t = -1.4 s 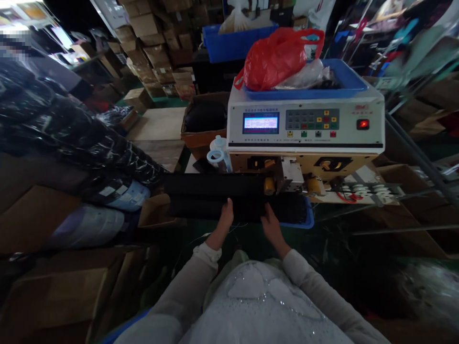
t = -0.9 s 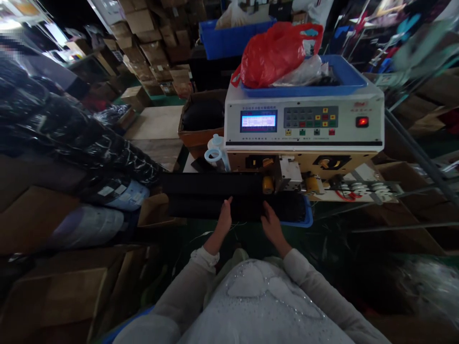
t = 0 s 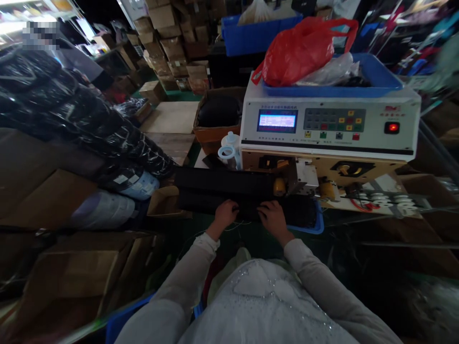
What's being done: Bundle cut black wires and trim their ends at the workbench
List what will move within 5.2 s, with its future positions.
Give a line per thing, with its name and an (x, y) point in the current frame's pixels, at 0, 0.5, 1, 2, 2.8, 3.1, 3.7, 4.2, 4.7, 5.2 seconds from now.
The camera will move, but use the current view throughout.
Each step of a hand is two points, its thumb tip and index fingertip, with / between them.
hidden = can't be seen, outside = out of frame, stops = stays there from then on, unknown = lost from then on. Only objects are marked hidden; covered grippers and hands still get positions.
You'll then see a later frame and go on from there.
left hand: (237, 211)/(238, 208) (239, 212)/(240, 210) (237, 212)/(237, 212) (253, 210)/(252, 208) (243, 198)/(250, 197) (236, 200)/(245, 197) (240, 209)/(242, 202) (242, 206)/(243, 205) (237, 205)/(238, 204) (256, 207)/(256, 205)
right hand: (260, 212)/(256, 210) (260, 216)/(256, 209) (260, 215)/(256, 211) (270, 218)/(273, 206) (264, 220)/(269, 202) (267, 218)/(265, 204) (259, 210)/(255, 205) (260, 211)/(256, 204) (269, 212)/(267, 202) (270, 216)/(272, 203)

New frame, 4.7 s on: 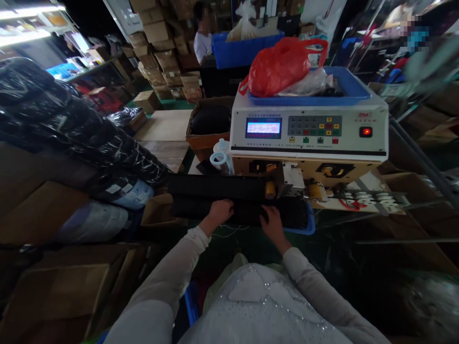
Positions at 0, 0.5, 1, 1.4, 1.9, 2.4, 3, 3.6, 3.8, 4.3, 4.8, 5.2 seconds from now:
left hand: (231, 210)/(232, 209) (250, 211)/(249, 210) (226, 217)/(229, 208) (236, 224)/(237, 213) (232, 222)/(233, 209) (237, 226)/(238, 211) (240, 225)/(240, 210) (234, 214)/(236, 210) (238, 215)/(242, 211) (239, 212)/(239, 202) (244, 214)/(244, 204) (248, 221)/(247, 208)
right hand: (262, 216)/(260, 206) (263, 219)/(265, 206) (260, 220)/(263, 205) (261, 221)/(264, 207) (253, 220)/(263, 204) (257, 221)/(264, 207) (258, 223)/(263, 208) (262, 221)/(266, 208) (261, 223)/(264, 208) (261, 220)/(264, 205) stops

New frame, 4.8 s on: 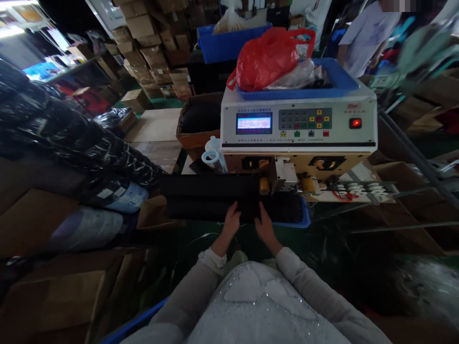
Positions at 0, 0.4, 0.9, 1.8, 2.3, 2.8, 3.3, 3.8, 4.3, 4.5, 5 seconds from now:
bundle of cut black wires: (248, 209) (250, 210) (248, 209) (245, 211) (245, 211) (256, 208) (256, 212) (247, 212) (216, 211) (214, 215) (225, 220)
left hand: (239, 212)/(239, 202) (244, 219)/(242, 206) (236, 209)/(236, 203) (239, 215)/(241, 212) (239, 210)/(241, 207) (252, 223)/(255, 204) (250, 223)/(254, 216) (241, 222)/(246, 214) (223, 204)/(220, 201) (221, 207)/(217, 204) (229, 211)/(225, 208)
right hand: (256, 218)/(258, 202) (254, 216)/(262, 201) (255, 215)/(261, 201) (253, 215)/(251, 212) (254, 214)/(251, 210) (260, 217)/(263, 201) (280, 227)/(279, 214) (301, 212)/(299, 199) (301, 153)/(295, 134) (300, 150)/(294, 134) (305, 202)/(301, 191)

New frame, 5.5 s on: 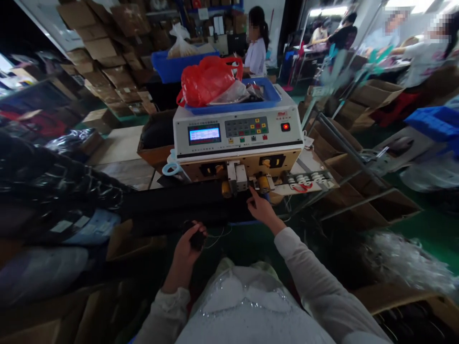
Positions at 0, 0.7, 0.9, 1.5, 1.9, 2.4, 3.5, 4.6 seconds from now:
bundle of cut black wires: (196, 237) (217, 247) (225, 245) (208, 258) (184, 261) (165, 253) (195, 228) (321, 255)
left hand: (200, 227)/(195, 224) (221, 235)/(216, 232) (227, 233)/(222, 231) (210, 245)/(205, 243) (184, 248)/(180, 247) (166, 241)/(162, 240) (205, 222)/(205, 219) (337, 254)/(326, 247)
right hand: (251, 205)/(249, 186) (261, 218)/(256, 206) (265, 219)/(260, 207) (251, 226)/(246, 218) (229, 221)/(227, 217) (223, 220)/(222, 218) (230, 243)/(228, 235) (346, 317)/(337, 301)

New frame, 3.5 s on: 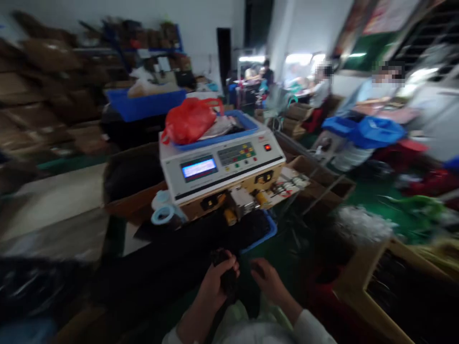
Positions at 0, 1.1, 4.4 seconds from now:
bundle of cut black wires: (225, 272) (339, 246) (350, 134)
left hand: (236, 260)/(230, 257) (349, 240)/(337, 237) (349, 132)/(343, 131)
right hand: (256, 273)/(250, 265) (371, 295)/(357, 283) (362, 151)/(357, 150)

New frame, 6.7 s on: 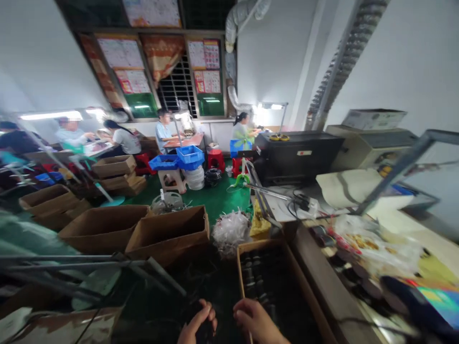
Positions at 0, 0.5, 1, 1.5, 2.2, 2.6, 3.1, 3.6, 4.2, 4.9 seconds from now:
bundle of cut black wires: (201, 323) (293, 324) outside outside hidden hidden hidden hidden hidden hidden
left hand: (211, 305)/(205, 306) (299, 311)/(292, 303) outside outside unknown
right hand: (233, 314)/(233, 313) (325, 324)/(312, 316) outside unknown

